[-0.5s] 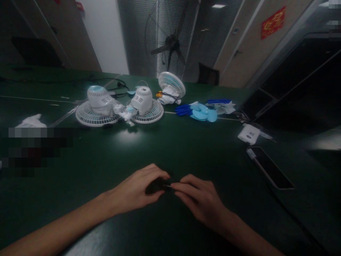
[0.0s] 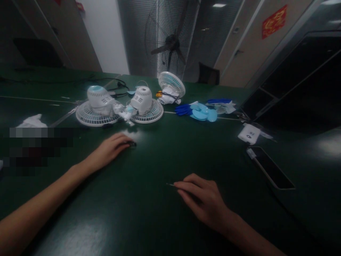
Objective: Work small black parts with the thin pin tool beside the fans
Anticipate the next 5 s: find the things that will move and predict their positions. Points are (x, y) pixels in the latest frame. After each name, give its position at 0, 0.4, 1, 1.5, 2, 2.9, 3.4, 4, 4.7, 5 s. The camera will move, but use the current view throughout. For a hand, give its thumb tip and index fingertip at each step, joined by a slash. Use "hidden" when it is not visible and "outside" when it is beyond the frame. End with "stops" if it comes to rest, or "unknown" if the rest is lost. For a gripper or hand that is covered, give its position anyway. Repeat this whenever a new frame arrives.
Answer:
small black and green part: (132, 144) (116, 135) (116, 135) (116, 135) (119, 137) (162, 185) (164, 188) (108, 127) stops
left hand: (129, 147)/(134, 143) (113, 138)/(111, 131) (103, 145)/(100, 145) (113, 136)/(110, 132) (119, 140)/(119, 135) (163, 190)/(165, 187) (156, 191)/(165, 189) (108, 136)/(107, 131) (103, 130)/(98, 128) (109, 132)/(105, 130)

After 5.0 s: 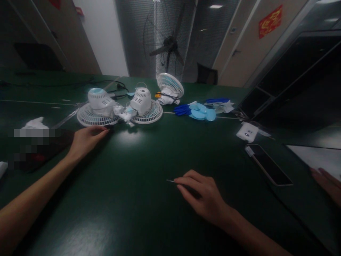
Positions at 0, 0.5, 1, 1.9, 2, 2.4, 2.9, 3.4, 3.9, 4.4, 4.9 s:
small black and green part: (109, 128) (128, 140) (163, 182) (162, 184) (158, 180) (116, 136) (108, 130) (113, 129) (110, 129) (125, 140) (163, 180)
left hand: (110, 133)/(106, 131) (127, 142)/(126, 139) (162, 187)/(163, 183) (156, 188)/(165, 187) (151, 180)/(161, 181) (113, 137)/(115, 133) (104, 135)/(102, 134) (115, 130)/(111, 129) (113, 130)/(109, 130) (126, 139)/(125, 139) (162, 184)/(166, 177)

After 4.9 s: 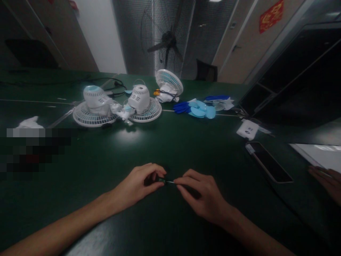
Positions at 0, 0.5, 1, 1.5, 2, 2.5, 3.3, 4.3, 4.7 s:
small black and green part: (162, 181) (164, 181) (150, 168) (150, 168) (150, 168) (128, 138) (121, 140) (108, 132) (108, 135)
left hand: (161, 185)/(165, 177) (160, 188)/(167, 179) (128, 147)/(133, 144) (108, 146)/(107, 144) (139, 167)/(143, 169) (127, 145)/(129, 143) (121, 139)/(121, 136) (105, 137)/(109, 131) (108, 137)/(107, 133)

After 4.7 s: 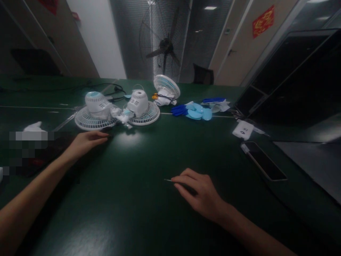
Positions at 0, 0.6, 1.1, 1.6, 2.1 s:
small black and green part: (109, 137) (119, 141) (161, 177) (161, 181) (162, 185)
left hand: (109, 139)/(108, 136) (117, 142)/(119, 137) (157, 183)/(166, 169) (159, 185)/(168, 172) (158, 189)/(168, 185)

